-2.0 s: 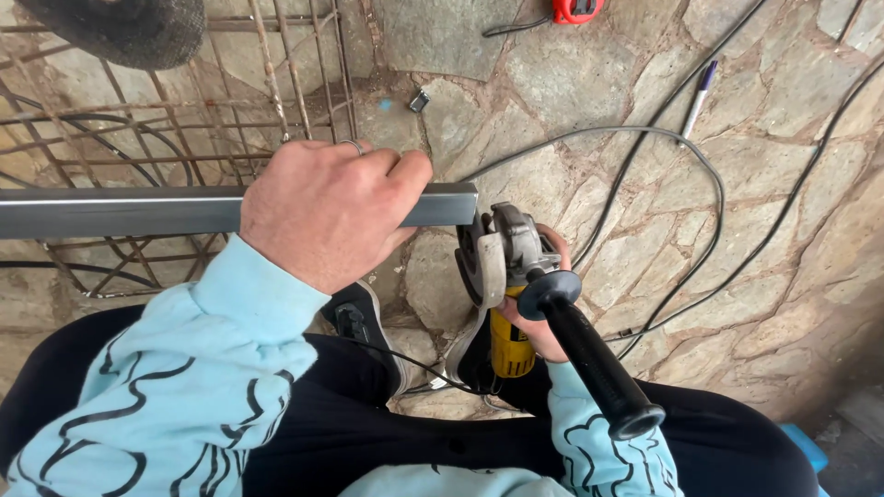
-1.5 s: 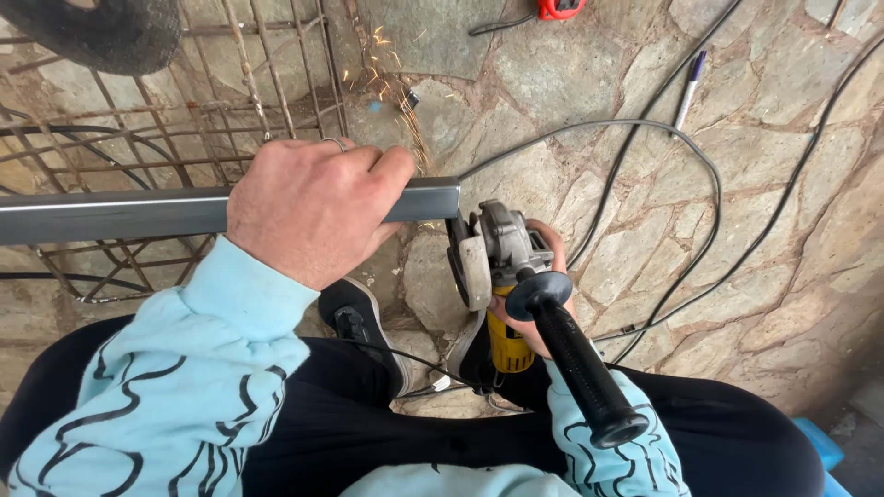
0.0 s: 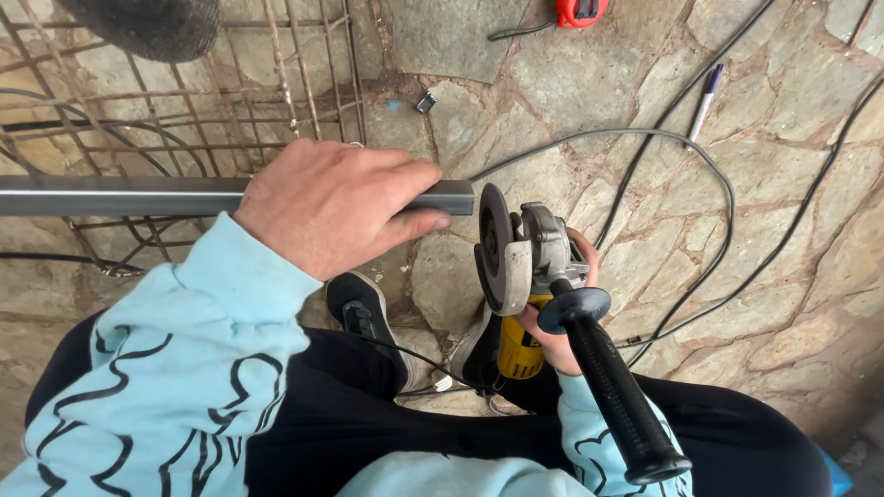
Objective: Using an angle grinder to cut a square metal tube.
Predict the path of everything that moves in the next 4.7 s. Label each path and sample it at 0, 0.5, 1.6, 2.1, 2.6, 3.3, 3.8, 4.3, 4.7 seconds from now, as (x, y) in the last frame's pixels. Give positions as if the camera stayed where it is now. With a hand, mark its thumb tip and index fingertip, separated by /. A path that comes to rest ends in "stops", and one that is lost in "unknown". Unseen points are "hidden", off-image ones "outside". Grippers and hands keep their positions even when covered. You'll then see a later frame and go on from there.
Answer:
square metal tube: (228, 196) (235, 176) (235, 185) stops
left hand: (444, 233)/(403, 198) (447, 215)/(415, 172) (418, 182)/(419, 167) (417, 185)/(417, 167) (412, 184)/(418, 162) (419, 187)/(421, 169) stops
right hand: (509, 304)/(568, 229) (516, 303)/(578, 230) (501, 297)/(565, 225) (501, 298)/(562, 229) (503, 293)/(562, 223) (501, 290)/(557, 222) (503, 300)/(557, 232) (501, 297)/(554, 230) (494, 289)/(549, 221)

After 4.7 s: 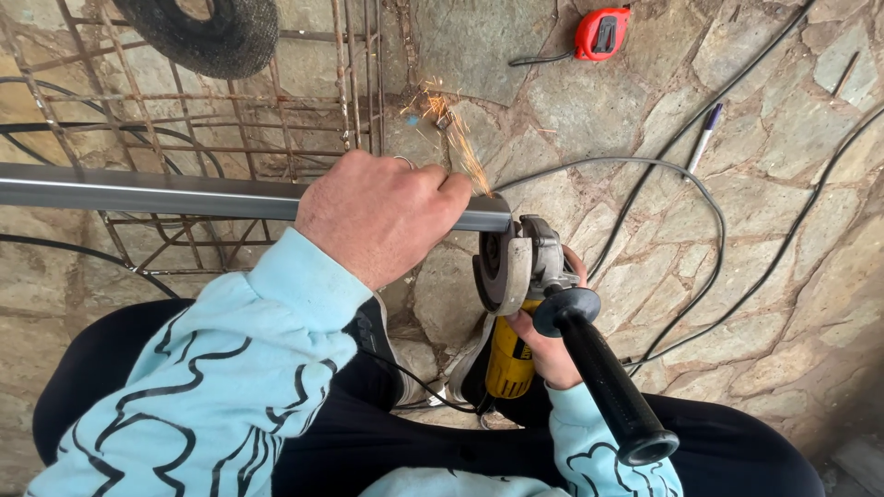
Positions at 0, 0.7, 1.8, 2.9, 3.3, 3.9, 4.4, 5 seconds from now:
yellow angle grinder: (529, 286) (538, 297) (539, 279) (559, 291) (564, 293) (561, 294) (544, 285) (548, 277)
square metal tube: (254, 199) (254, 201) (254, 192) (241, 173) (238, 172) (242, 168) (251, 170) (243, 168)
left hand: (436, 205)/(440, 188) (433, 202)/(441, 181) (428, 200)/(428, 188) (436, 190)/(431, 175) stops
right hand: (498, 305)/(554, 241) (512, 314)/(567, 248) (518, 299)/(568, 226) (531, 308)/(586, 236) (533, 305)/(592, 241) (526, 304)/(588, 241) (520, 304)/(577, 236) (522, 300)/(582, 231)

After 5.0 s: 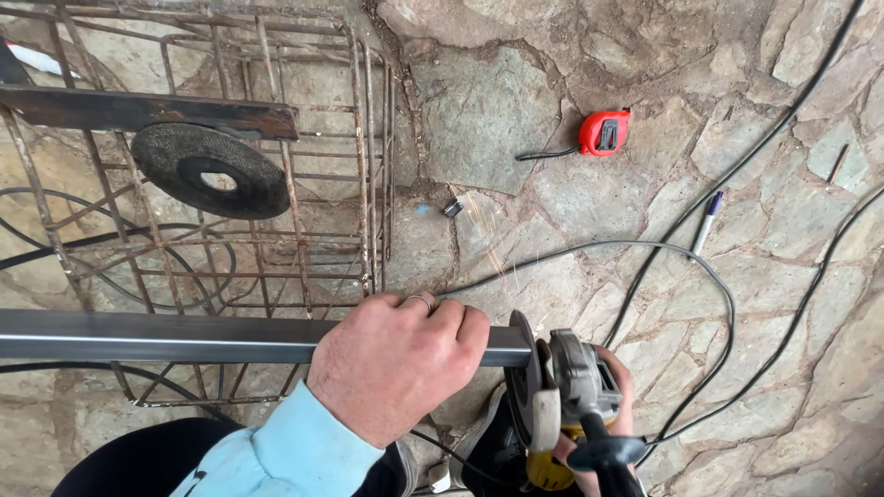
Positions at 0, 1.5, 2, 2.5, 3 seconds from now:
yellow angle grinder: (566, 400) (565, 393) (576, 422) (601, 428) (566, 426)
left hand: (452, 344)/(448, 332) (452, 339)/(448, 332) (452, 332)/(450, 321) (449, 329)/(449, 321) (457, 327)/(458, 311)
right hand: (541, 428)/(598, 349) (548, 422)/(599, 341) (559, 460)/(614, 366) (604, 433)/(646, 371) (542, 443)/(601, 367)

